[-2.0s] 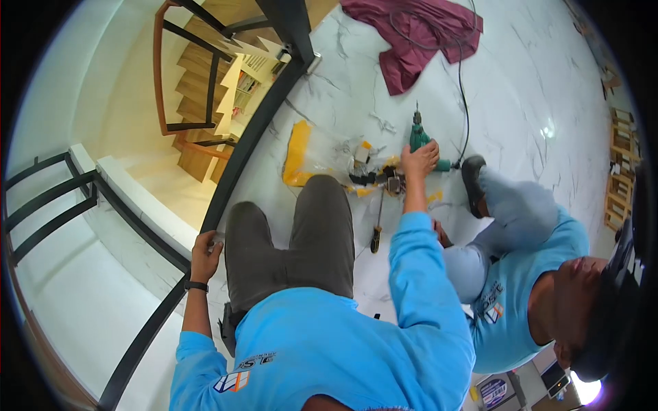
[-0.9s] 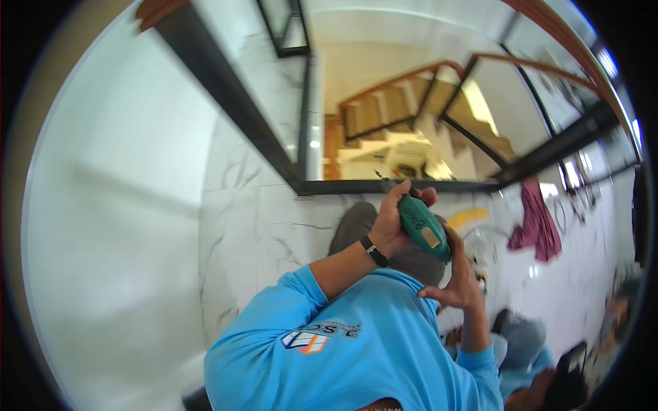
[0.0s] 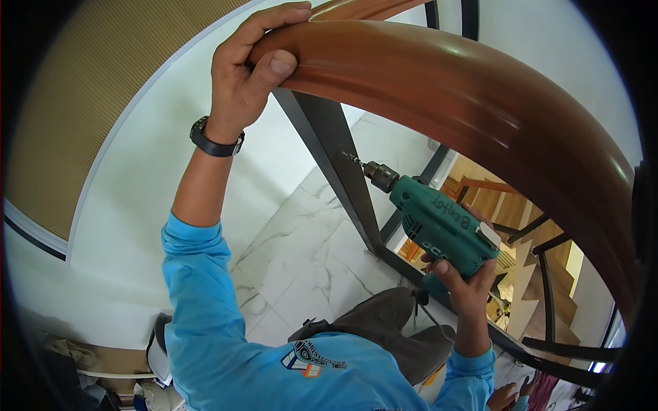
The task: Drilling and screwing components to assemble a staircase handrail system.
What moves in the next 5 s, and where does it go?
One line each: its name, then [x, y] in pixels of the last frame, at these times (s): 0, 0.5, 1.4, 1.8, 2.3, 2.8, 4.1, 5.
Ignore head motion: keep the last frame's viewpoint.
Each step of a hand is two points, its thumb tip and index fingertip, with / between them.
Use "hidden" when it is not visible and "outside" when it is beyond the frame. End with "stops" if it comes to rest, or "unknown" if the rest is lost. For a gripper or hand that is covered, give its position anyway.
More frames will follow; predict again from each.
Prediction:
green corded electric drill: [440, 224] [438, 221] [443, 219] [446, 216] [443, 215] [423, 215] [410, 231] [452, 180]
left hand: [295, 67]/[306, 14] [292, 84]/[304, 14] [294, 76]/[305, 12] [294, 89]/[305, 13] [292, 88]/[302, 13] [291, 87]/[302, 13] [328, 75]/[305, 22] [321, 64]/[307, 18]
right hand: [436, 264]/[461, 212] [436, 257]/[460, 206] [435, 263]/[465, 198] [440, 262]/[467, 201] [442, 262]/[452, 205] [430, 254]/[443, 203] [402, 277]/[420, 208] [476, 189]/[463, 186]

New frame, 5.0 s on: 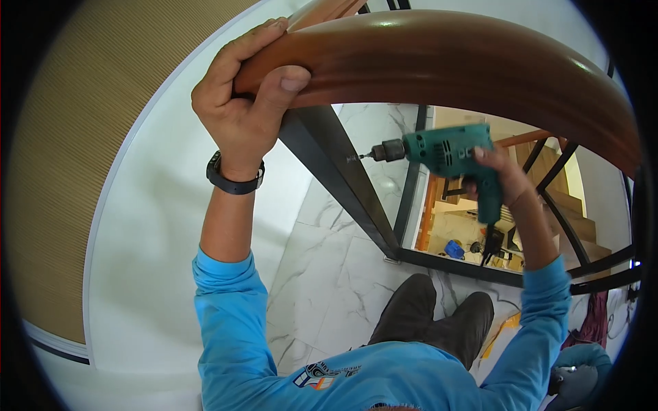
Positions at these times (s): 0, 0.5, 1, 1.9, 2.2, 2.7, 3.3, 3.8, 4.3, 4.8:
green corded electric drill: [450, 152] [417, 233] [401, 257] [461, 197] [446, 196] [438, 200] [412, 223] [416, 286] [450, 270] [435, 267]
left hand: [307, 71]/[278, 29] [299, 69]/[272, 31] [301, 66]/[275, 30] [264, 77]/[254, 37] [264, 77]/[252, 38] [271, 73]/[257, 34] [284, 62]/[266, 30] [358, 298]/[354, 254] [367, 186]/[346, 167] [358, 179]/[332, 161]
right hand: [478, 150]/[461, 154] [411, 268]/[427, 228] [412, 305]/[427, 247] [480, 220]/[471, 187] [462, 218]/[456, 183] [454, 221]/[446, 191] [427, 245]/[410, 228] [420, 313]/[432, 275] [460, 270]/[449, 274] [441, 266]/[434, 271]

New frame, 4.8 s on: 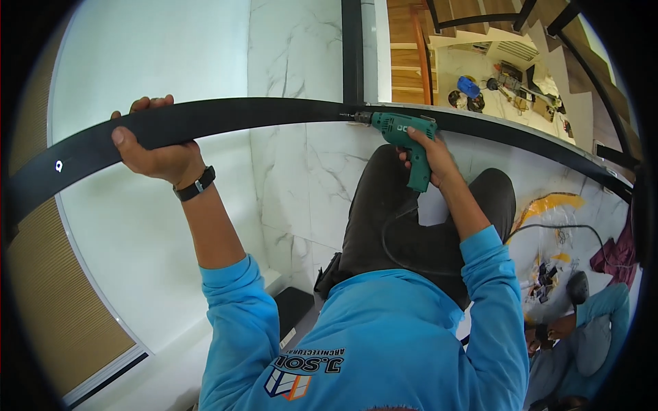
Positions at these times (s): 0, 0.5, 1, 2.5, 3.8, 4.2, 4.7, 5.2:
green corded electric drill: [402, 130] [399, 129] [399, 128] [398, 133] [392, 94] [395, 105] [386, 143] [385, 89]
left hand: [117, 130]/[121, 110] [116, 136]/[120, 112] [118, 136]/[121, 111] [112, 146]/[120, 112] [117, 139]/[117, 110] stops
right hand: [410, 130]/[404, 136] [407, 128]/[404, 132] [406, 125]/[404, 129] [399, 131]/[410, 129] [396, 87]/[398, 97] [400, 95]/[399, 109] [380, 143]/[391, 140] [381, 92]/[393, 85]

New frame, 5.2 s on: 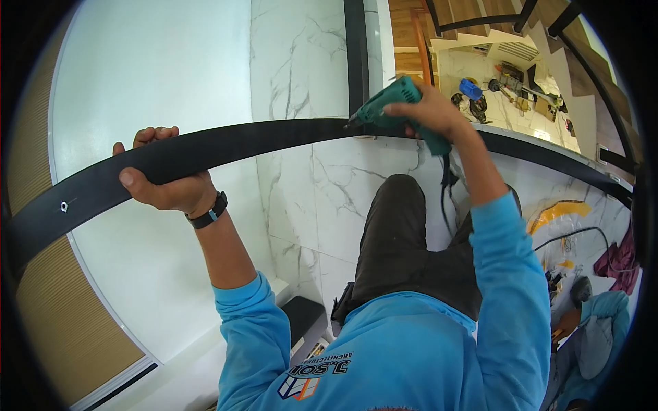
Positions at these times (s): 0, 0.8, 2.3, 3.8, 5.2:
green corded electric drill: [393, 104] [393, 165] [534, 238] stops
left hand: [124, 177]/[121, 139] [124, 179]/[122, 141] [144, 110]/[138, 118] [390, 201]/[383, 173] [357, 144]/[368, 140]
right hand: [391, 111]/[402, 102] [403, 163]/[391, 172] [538, 241]/[522, 236] [548, 266]/[548, 269] [433, 189]/[435, 173]

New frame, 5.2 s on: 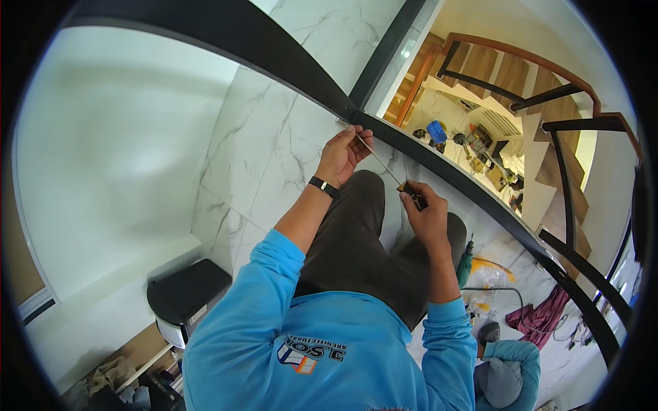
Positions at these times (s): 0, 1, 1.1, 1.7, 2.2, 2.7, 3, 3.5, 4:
black and yellow screwdriver: [409, 191] [419, 157] stops
small metal screw: [353, 132] [347, 114] stops
left hand: [350, 128]/[361, 129] [351, 115]/[359, 114] [351, 115]/[360, 114] [359, 114]/[360, 115] [359, 113]/[361, 113] [358, 112]/[361, 114] [358, 111]/[362, 113] [359, 113]/[361, 113] [365, 119]/[363, 114]
right hand: [406, 196]/[412, 183] [414, 164]/[418, 153] [416, 158]/[420, 150] [418, 155]/[415, 156] [418, 155]/[416, 150] [416, 161]/[419, 148] [415, 158]/[413, 148] [413, 160]/[417, 147] [417, 151]/[413, 157]

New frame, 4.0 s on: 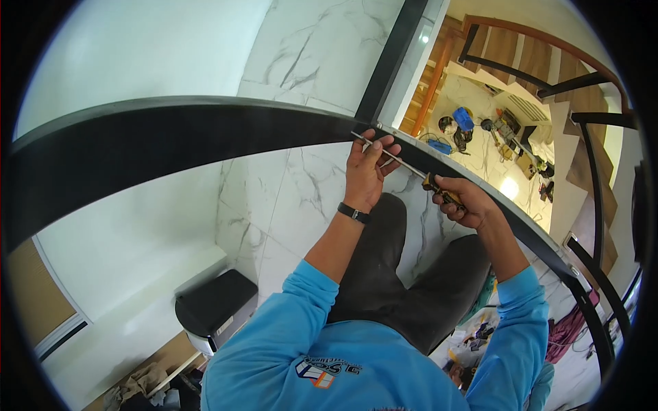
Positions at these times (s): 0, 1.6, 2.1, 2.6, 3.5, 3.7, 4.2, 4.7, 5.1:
black and yellow screwdriver: [435, 186] [433, 186] [435, 187] [437, 190] [451, 291] [444, 355] [429, 362] [426, 358] [425, 356]
small metal screw: [355, 134] [355, 133] [355, 134] [355, 134] [446, 210] [461, 389] hidden hidden hidden
left hand: [376, 142]/[374, 134] [380, 143]/[384, 140] [379, 143]/[381, 139] [377, 143]/[381, 139] [434, 218]/[444, 220] [455, 389]/[463, 389] [457, 380]/[466, 373] [457, 359]/[466, 353] [459, 355]/[468, 350]
right hand: [436, 181]/[431, 185] [443, 190]/[435, 188] [438, 196]/[442, 176] [448, 196]/[437, 190] [442, 287]/[454, 277] [440, 347]/[453, 347] [426, 359]/[433, 361] [423, 355]/[430, 357] [422, 353]/[428, 355]

